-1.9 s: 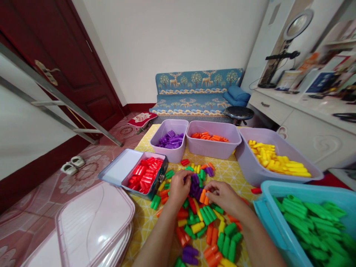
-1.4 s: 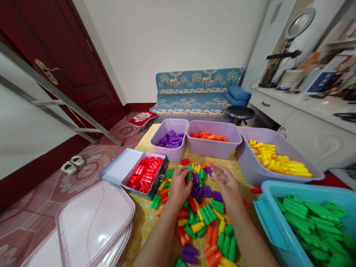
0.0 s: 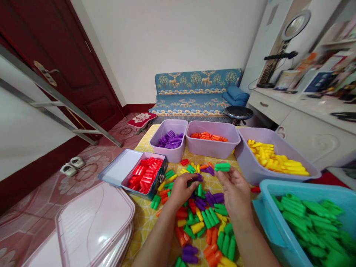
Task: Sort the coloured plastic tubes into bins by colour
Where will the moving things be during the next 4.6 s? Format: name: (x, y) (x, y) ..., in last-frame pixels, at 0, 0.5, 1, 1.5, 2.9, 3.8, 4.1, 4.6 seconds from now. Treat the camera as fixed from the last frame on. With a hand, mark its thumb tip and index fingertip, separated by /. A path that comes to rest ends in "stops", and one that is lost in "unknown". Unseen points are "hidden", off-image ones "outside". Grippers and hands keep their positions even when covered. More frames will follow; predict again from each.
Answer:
green tube piece: hidden hidden hidden hidden hidden (199, 178) (201, 179) (207, 180)
left hand: (198, 183)/(200, 177) (197, 184)/(198, 170) (194, 185)/(200, 172) (197, 186)/(202, 178) (194, 177)/(193, 162) (193, 176)/(196, 175) (196, 182)/(199, 174) (197, 182)/(202, 176)
right hand: (219, 171)/(223, 164) (293, 182)/(277, 163) (202, 186)/(196, 182) (205, 186)/(200, 177) (206, 179)/(205, 176) (210, 177)/(208, 176) (205, 184)/(200, 173) (203, 182)/(205, 178)

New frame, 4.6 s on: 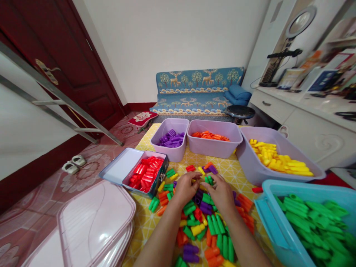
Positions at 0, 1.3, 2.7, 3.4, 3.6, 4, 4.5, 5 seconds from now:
red tube piece: hidden hidden hidden (193, 192) (190, 192) (190, 196) (189, 193) (187, 186)
left hand: (199, 181)/(203, 175) (199, 172)/(199, 157) (201, 209)/(194, 188) (188, 182)/(194, 175) (191, 193)/(199, 186) (193, 203)/(199, 193) (191, 196)/(195, 186) (191, 188)/(193, 186)
right hand: (204, 182)/(206, 177) (208, 179)/(213, 165) (206, 183)/(205, 172) (205, 182)/(204, 183) stops

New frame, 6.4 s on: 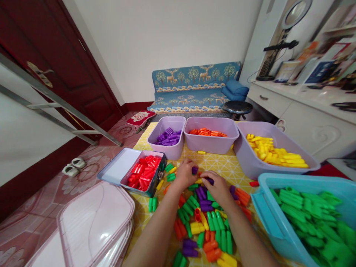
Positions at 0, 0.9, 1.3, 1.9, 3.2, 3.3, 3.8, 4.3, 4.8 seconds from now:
yellow tube piece: hidden (195, 187) (195, 187) (194, 190) (247, 148) hidden hidden hidden hidden
purple tube piece: hidden (189, 175) (191, 175) (189, 178) (191, 179) (192, 180) (193, 176) (196, 179) (196, 181)
left hand: (197, 174)/(198, 168) (187, 168)/(187, 163) (188, 168)/(193, 170) (188, 169)/(192, 169) (189, 171)/(192, 170) (191, 173)/(193, 170) (191, 173)/(190, 168) (191, 171)/(192, 171) (193, 173)/(195, 175)
right hand: (204, 178)/(200, 177) (200, 191)/(194, 180) (203, 187)/(197, 176) (198, 191)/(192, 183) (237, 162)/(240, 151) (234, 162)/(236, 151) (193, 182)/(192, 176) (197, 185)/(196, 183) (192, 184)/(194, 184)

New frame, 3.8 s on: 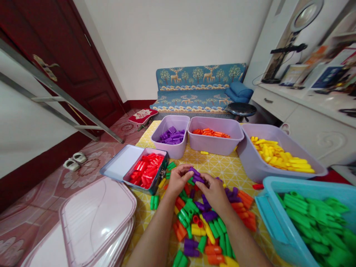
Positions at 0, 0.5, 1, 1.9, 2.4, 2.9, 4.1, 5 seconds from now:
purple tube piece: (196, 176) (199, 179) (199, 181) (169, 138) hidden hidden hidden hidden
red tube piece: (201, 185) (201, 185) (201, 185) (201, 185) (201, 185) (193, 177) (190, 166) hidden
left hand: (195, 173)/(194, 168) (195, 171)/(195, 171) (197, 173)/(198, 175) (170, 137)/(167, 134) (202, 181)/(201, 168) (195, 180)/(197, 173) (192, 168)/(190, 163) (185, 187)/(191, 180)
right hand: (197, 182)/(195, 176) (201, 185)/(199, 183) (196, 184)/(197, 184) (202, 177)/(202, 175) (210, 175)/(208, 173) (205, 183)/(202, 176) (205, 175)/(206, 170) (212, 178)/(210, 175)

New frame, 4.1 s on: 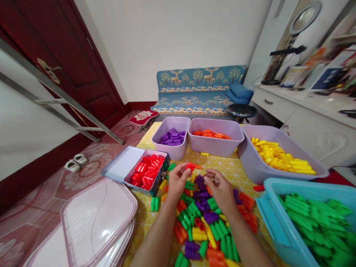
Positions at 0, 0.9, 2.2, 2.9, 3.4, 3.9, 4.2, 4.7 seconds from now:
green tube piece: (189, 185) (190, 184) (199, 175) (199, 175) (198, 175) (206, 174) (309, 184) hidden
left hand: (192, 169)/(190, 165) (186, 188)/(191, 181) (196, 175)/(195, 181) (195, 175)/(196, 180) (195, 176)/(197, 175) (196, 178)/(199, 175) (196, 178)/(199, 177) (186, 169)/(190, 167)

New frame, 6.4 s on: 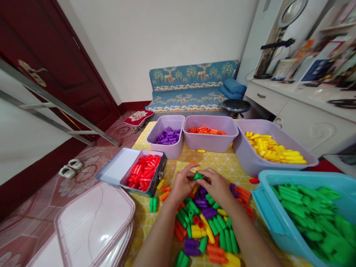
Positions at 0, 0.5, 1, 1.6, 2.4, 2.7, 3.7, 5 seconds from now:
green tube piece: (198, 177) (257, 157) hidden hidden hidden hidden hidden hidden
pile of mixed coloured tubes: (204, 214) (204, 214) (204, 214) (204, 214) (204, 193) (204, 190) (202, 193) (202, 193)
green double tube piece: (182, 260) (182, 260) (182, 260) (180, 259) (185, 243) (186, 238) (186, 238) (187, 223)
left hand: (199, 182)/(198, 166) (195, 177)/(197, 174) (196, 176)/(198, 174) (190, 260)/(176, 213) (203, 216)/(196, 188) (201, 195)/(199, 176) (176, 198)/(170, 183) (200, 235)/(191, 197)
right hand: (199, 179)/(196, 172) (254, 161)/(255, 157) (283, 166)/(261, 156) (226, 260)/(233, 221) (213, 209)/(221, 186) (206, 191)/(213, 171) (213, 191)/(214, 178) (213, 191)/(214, 178)

